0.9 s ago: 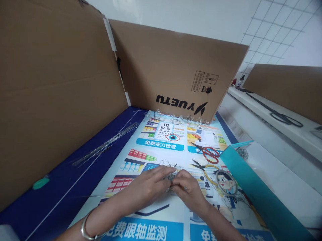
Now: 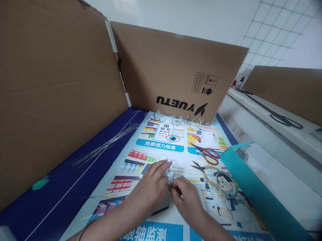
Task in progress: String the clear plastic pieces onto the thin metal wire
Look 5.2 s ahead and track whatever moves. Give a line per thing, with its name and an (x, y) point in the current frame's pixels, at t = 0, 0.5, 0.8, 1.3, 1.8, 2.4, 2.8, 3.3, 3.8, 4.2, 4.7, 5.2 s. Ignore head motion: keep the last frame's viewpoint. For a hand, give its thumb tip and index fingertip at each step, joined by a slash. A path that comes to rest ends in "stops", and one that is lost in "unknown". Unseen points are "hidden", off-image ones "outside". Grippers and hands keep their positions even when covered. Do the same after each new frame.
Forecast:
bunch of clear plastic pieces on thin wire: (171, 178) (169, 180) (169, 183) (168, 184) (173, 186) (168, 188) (166, 189) (168, 190) (170, 190) stops
left hand: (164, 182)/(169, 185) (165, 180)/(169, 182) (162, 176)/(165, 179) (159, 173)/(162, 176) (158, 174)/(162, 176) (158, 177)/(162, 179) (158, 175)/(160, 180) (159, 176)/(161, 180) (159, 179)/(164, 181) (159, 178)/(164, 180) (159, 180)/(165, 181) (163, 179)/(167, 183)
right hand: (174, 187)/(173, 192) (172, 182)/(170, 184) (172, 184)/(173, 186) (175, 181)/(177, 184) (189, 177)/(188, 175) (178, 185)/(172, 184) (179, 184)/(172, 184) (174, 185)/(171, 184) (172, 180)/(173, 178) (171, 181)/(170, 176) (169, 182)/(170, 177) (172, 185)/(170, 176)

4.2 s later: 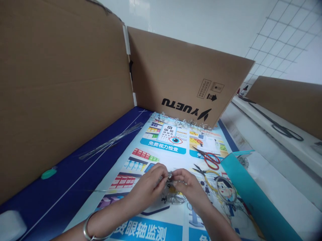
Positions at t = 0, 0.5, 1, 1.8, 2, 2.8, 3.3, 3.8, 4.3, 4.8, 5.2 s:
left hand: (163, 178)/(168, 180) (163, 180)/(169, 181) (167, 179)/(170, 183) (166, 181)/(168, 184) (166, 182)/(169, 185) (170, 203)/(171, 204) (168, 183)/(169, 185) (165, 181)/(168, 184) (157, 189)/(166, 188) (163, 186)/(167, 187) (167, 191)/(171, 190)
right hand: (174, 182)/(173, 177) (173, 182)/(173, 178) (176, 185)/(174, 177) (174, 186)/(173, 183) (174, 186)/(173, 185) (177, 191)/(173, 190) (176, 189)/(176, 188) (173, 189)/(172, 188) (174, 189)/(172, 188) (177, 188)/(178, 190) (177, 190)/(175, 190)

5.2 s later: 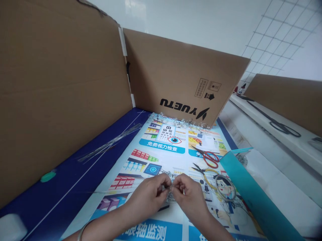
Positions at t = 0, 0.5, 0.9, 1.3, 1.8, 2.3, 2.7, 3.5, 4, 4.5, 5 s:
bunch of clear plastic pieces on thin wire: (170, 191) (169, 189) (169, 185) (170, 187) (171, 189) (170, 188) (170, 188) (169, 183) (170, 183) (169, 191) (170, 197)
left hand: (166, 190)/(169, 189) (164, 187)/(165, 187) (164, 189)/(165, 188) (166, 193)/(167, 190) (163, 192)/(170, 187) (163, 189)/(168, 189) (164, 186)/(167, 190) (167, 181)/(166, 187) (168, 185)/(167, 191) (164, 190)/(168, 189) (168, 183)/(164, 183)
right hand: (176, 189)/(174, 189) (176, 190)/(173, 191) (175, 187)/(170, 182) (175, 188)/(174, 194) (176, 188)/(175, 194) (175, 186)/(172, 190) (174, 186)/(169, 185) (173, 184)/(171, 188) (175, 185)/(173, 191) (177, 191)/(174, 193) (179, 189)/(179, 192)

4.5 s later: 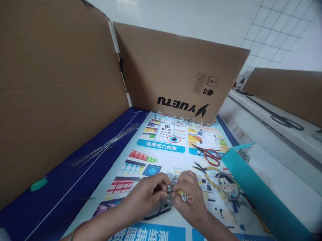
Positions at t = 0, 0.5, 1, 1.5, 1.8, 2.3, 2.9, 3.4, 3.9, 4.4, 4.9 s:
bunch of clear plastic pieces on thin wire: (170, 193) (171, 201) (171, 199) (170, 203) (166, 208) (168, 208) (166, 205) (163, 211) (160, 209) (162, 209) (161, 206)
left hand: (164, 193)/(169, 191) (167, 185)/(164, 186) (167, 194)/(177, 192) (170, 189)/(175, 169) (169, 193)/(174, 178) (160, 198)/(169, 196) (166, 191)/(166, 192) (166, 188)/(167, 189) (166, 184)/(165, 182) (166, 187)/(167, 188) (163, 180)/(156, 182)
right hand: (179, 193)/(175, 196) (180, 191)/(180, 194) (179, 191)/(177, 194) (178, 193)/(174, 195) (183, 192)/(181, 196) (176, 194)/(173, 199) (179, 194)/(177, 197) (168, 202)/(173, 200) (169, 197)/(169, 198) (170, 192)/(168, 195) (171, 193)/(171, 197)

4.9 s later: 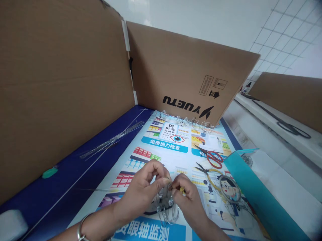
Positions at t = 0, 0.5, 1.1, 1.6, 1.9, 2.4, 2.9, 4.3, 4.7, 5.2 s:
bunch of clear plastic pieces on thin wire: (166, 202) (164, 203) (163, 201) (163, 199) (165, 184) (168, 183) (167, 187) (169, 186) (169, 185) (171, 189)
left hand: (169, 178)/(162, 179) (172, 181)/(165, 181) (172, 182)/(170, 182) (170, 177)/(172, 176) (161, 167)/(162, 167) (162, 181)/(161, 183) (158, 186)/(159, 186) (158, 191)/(163, 194) (158, 195)/(164, 196) (158, 195)/(163, 196)
right hand: (175, 191)/(175, 195) (173, 195)/(173, 196) (170, 192)/(168, 195) (173, 188)/(176, 193) (180, 182)/(181, 187) (182, 187)/(183, 188) (180, 199)/(181, 204) (175, 205)/(173, 200) (172, 200)/(169, 192) (181, 191)/(179, 195)

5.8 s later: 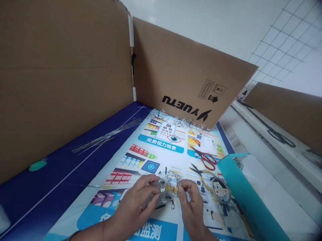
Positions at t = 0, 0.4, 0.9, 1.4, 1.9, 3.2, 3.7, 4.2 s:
left hand: (154, 194)/(158, 196) (154, 191)/(157, 195) (154, 192)/(157, 194) (154, 187)/(156, 189) (160, 193)/(166, 181) (162, 185)/(160, 186) (162, 186)/(159, 188) (161, 191)/(160, 191)
right hand: (182, 188)/(180, 189) (184, 189)/(184, 191) (182, 185)/(181, 177) (183, 184)/(182, 183) (182, 187)/(181, 186) (181, 189)/(181, 186) (176, 198)/(173, 194) (180, 189)/(180, 191)

